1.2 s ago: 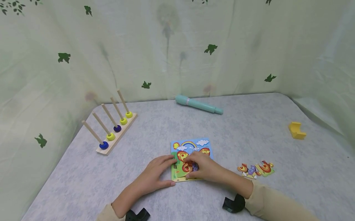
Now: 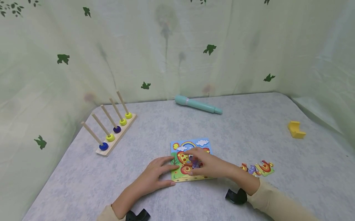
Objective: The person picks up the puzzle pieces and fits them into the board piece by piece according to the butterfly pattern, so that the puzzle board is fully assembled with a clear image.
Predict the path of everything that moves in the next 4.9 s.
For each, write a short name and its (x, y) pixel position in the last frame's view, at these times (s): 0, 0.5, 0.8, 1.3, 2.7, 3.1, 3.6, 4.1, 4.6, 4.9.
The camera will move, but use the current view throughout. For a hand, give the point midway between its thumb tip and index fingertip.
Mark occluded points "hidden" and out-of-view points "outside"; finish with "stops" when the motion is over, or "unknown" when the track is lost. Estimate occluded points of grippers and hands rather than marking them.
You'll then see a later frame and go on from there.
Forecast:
purple butterfly body puzzle piece: (251, 170) (251, 170) (251, 170) (250, 170) (200, 167) (196, 169) stops
right hand: (181, 163) (228, 153) (240, 162) (239, 170) (192, 166) (188, 169) (185, 170) (187, 170) (200, 162) (234, 159)

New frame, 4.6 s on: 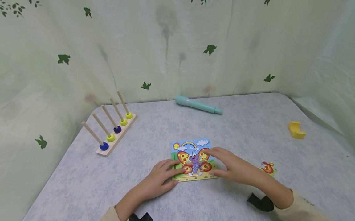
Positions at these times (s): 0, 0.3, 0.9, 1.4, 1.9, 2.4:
red and yellow wing puzzle piece: (268, 168) (268, 168) (268, 168) (266, 170) (243, 161) (209, 167)
right hand: (201, 162) (234, 159) (263, 167) (258, 169) (237, 162) (205, 167)

